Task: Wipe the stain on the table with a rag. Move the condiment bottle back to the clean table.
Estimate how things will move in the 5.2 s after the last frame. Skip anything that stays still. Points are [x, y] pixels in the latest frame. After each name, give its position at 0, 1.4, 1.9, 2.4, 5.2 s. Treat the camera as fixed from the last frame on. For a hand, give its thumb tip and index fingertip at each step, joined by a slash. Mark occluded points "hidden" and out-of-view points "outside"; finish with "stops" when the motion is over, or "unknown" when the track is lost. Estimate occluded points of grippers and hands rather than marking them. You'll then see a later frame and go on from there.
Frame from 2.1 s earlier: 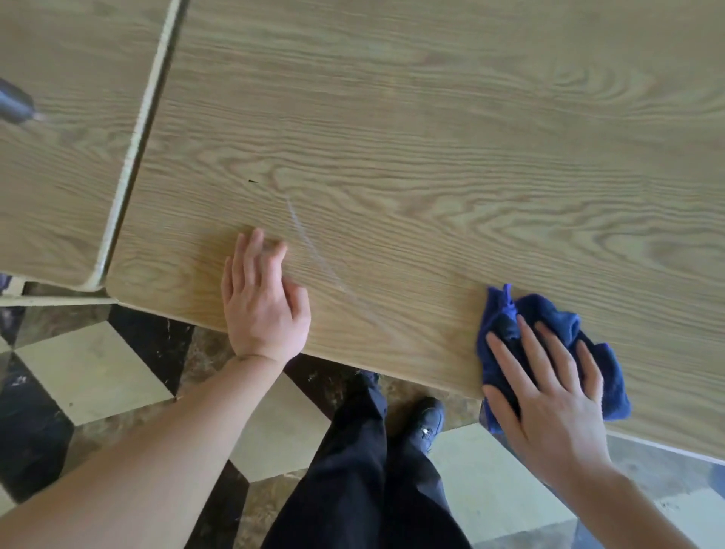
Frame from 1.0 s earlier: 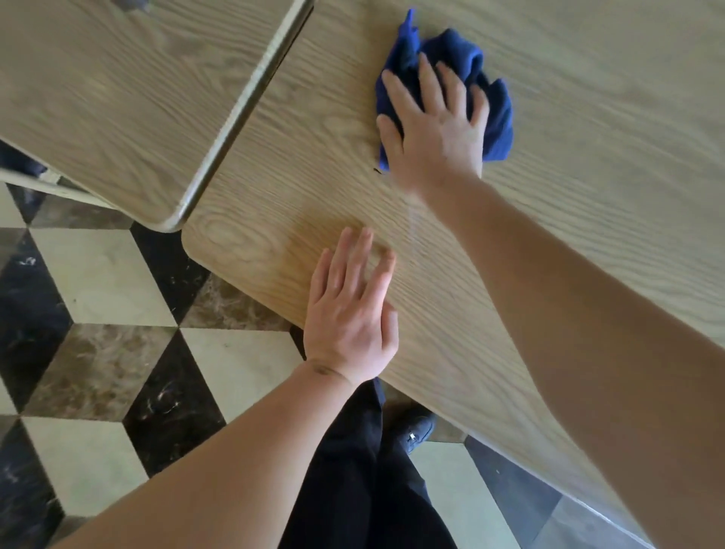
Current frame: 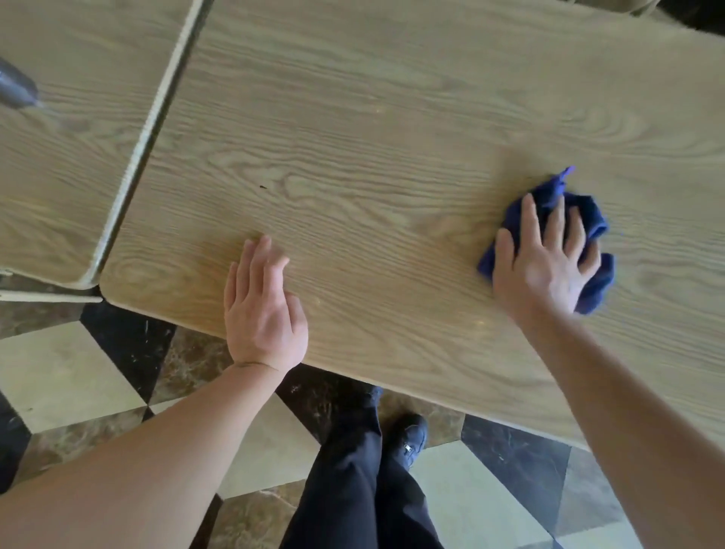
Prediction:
blue rag: [552, 243] outside outside outside hidden
left hand: [281, 299]/[282, 259] [539, 370]/[514, 312] outside outside unknown
right hand: [502, 237]/[526, 207] [631, 399]/[640, 356] outside outside [309, 434]/[317, 447]

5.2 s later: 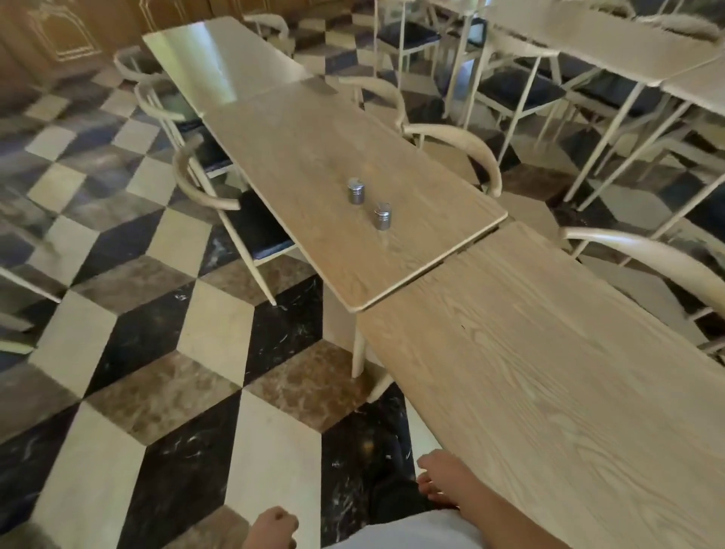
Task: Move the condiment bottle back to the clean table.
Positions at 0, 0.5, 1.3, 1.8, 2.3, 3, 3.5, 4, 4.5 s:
metal-lidded condiment shaker: [356, 191] [356, 191] [356, 191] [356, 191] [356, 191] [337, 205] [338, 206] [327, 215] [302, 326]
metal-lidded condiment shaker: [383, 217] [383, 217] [383, 217] [383, 217] [383, 217] [367, 243] [310, 269] [286, 315] [249, 407]
right hand: [422, 463]/[422, 474] [399, 375]/[401, 380] [318, 299]/[317, 301] [324, 267]/[329, 272] [371, 201]/[399, 211] [358, 234]/[370, 233] [302, 252]/[316, 262] [287, 292]/[286, 307] [244, 380]/[245, 405]

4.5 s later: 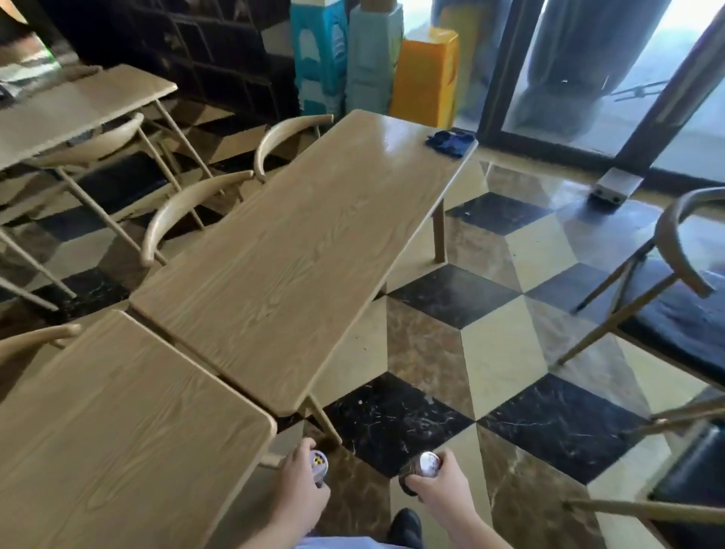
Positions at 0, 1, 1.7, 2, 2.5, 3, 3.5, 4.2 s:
metal-lidded condiment shaker: [316, 465] [419, 302] [423, 251] [446, 239] [403, 232] [370, 243] [356, 232] [315, 211]
metal-lidded condiment shaker: [423, 469] [527, 367] [528, 257] [522, 236] [487, 220] [432, 192] [396, 187] [334, 185]
left hand: [326, 481]/[319, 445] [425, 306]/[424, 295] [437, 253]/[427, 243] [460, 238]/[450, 228] [417, 226]/[403, 222] [383, 233]/[367, 238] [364, 221]/[351, 221] [321, 201]/[306, 205]
right hand: [405, 482]/[425, 467] [511, 357]/[535, 363] [521, 253]/[531, 256] [518, 233]/[526, 232] [485, 217]/[487, 215] [432, 191]/[427, 183] [400, 184]/[391, 179] [339, 180]/[331, 175]

